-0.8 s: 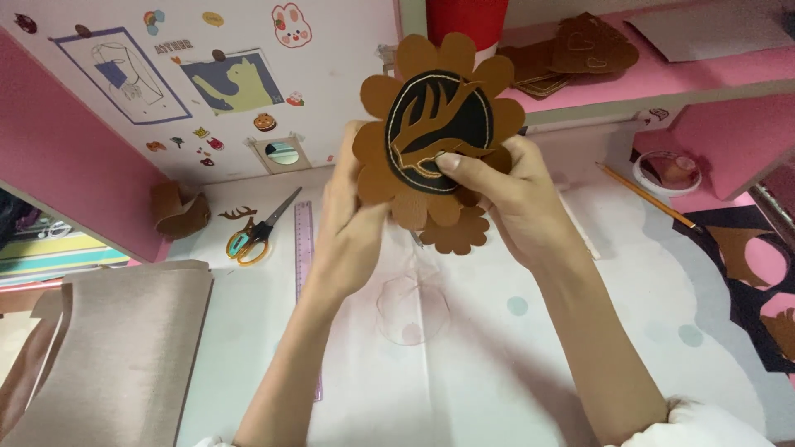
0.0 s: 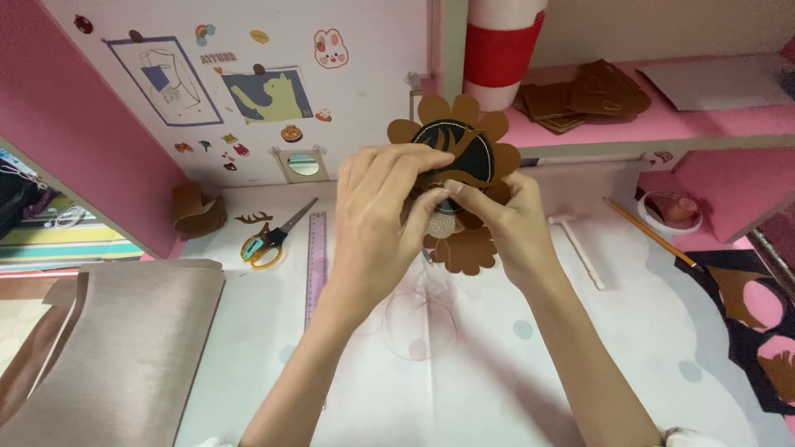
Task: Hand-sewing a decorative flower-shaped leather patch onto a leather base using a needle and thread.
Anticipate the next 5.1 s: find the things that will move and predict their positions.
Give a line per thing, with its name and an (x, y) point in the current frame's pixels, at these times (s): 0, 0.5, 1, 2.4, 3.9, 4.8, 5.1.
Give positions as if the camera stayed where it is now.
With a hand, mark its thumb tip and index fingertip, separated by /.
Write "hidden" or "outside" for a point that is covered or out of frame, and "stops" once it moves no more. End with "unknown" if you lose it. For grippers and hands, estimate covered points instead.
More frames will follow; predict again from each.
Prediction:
brown leather flower patch with black center: (452, 159) (457, 159) (587, 102) (464, 152) (455, 156) stops
needle with beige thread: hidden (411, 185) (87, 223) (447, 184) (460, 217) (444, 210) (457, 223)
left hand: (440, 184)/(447, 161) (395, 181)/(403, 185) outside/(15, 231) (447, 199)/(451, 194) (451, 204)/(447, 194) (436, 206)/(445, 203) (453, 227)/(460, 223)
right hand: (451, 183)/(464, 198) (449, 183)/(459, 205) (574, 126)/(579, 124) (465, 178)/(467, 169) (455, 179)/(464, 208) (453, 177)/(456, 175) (458, 182)/(469, 187)

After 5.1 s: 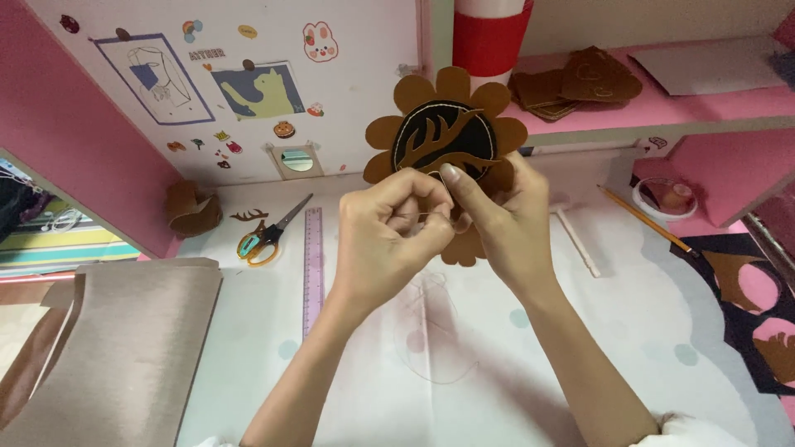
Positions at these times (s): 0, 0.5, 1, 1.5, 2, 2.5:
brown leather flower patch with black center: (445, 142) (444, 139) (436, 143) (432, 146) (421, 156) (432, 219)
needle with beige thread: (447, 214) (388, 162) (430, 171) (427, 180) (422, 187) (268, 140)
left hand: (444, 218)/(451, 213) (367, 170)/(382, 120) (415, 183)/(420, 189) (414, 191)/(419, 195) (407, 196)/(410, 204) (258, 136)/(265, 144)
right hand: (448, 173)/(460, 177) (457, 170)/(461, 168) (456, 172)/(462, 170) (452, 172)/(454, 163) (443, 182)/(446, 178) (456, 232)/(450, 217)

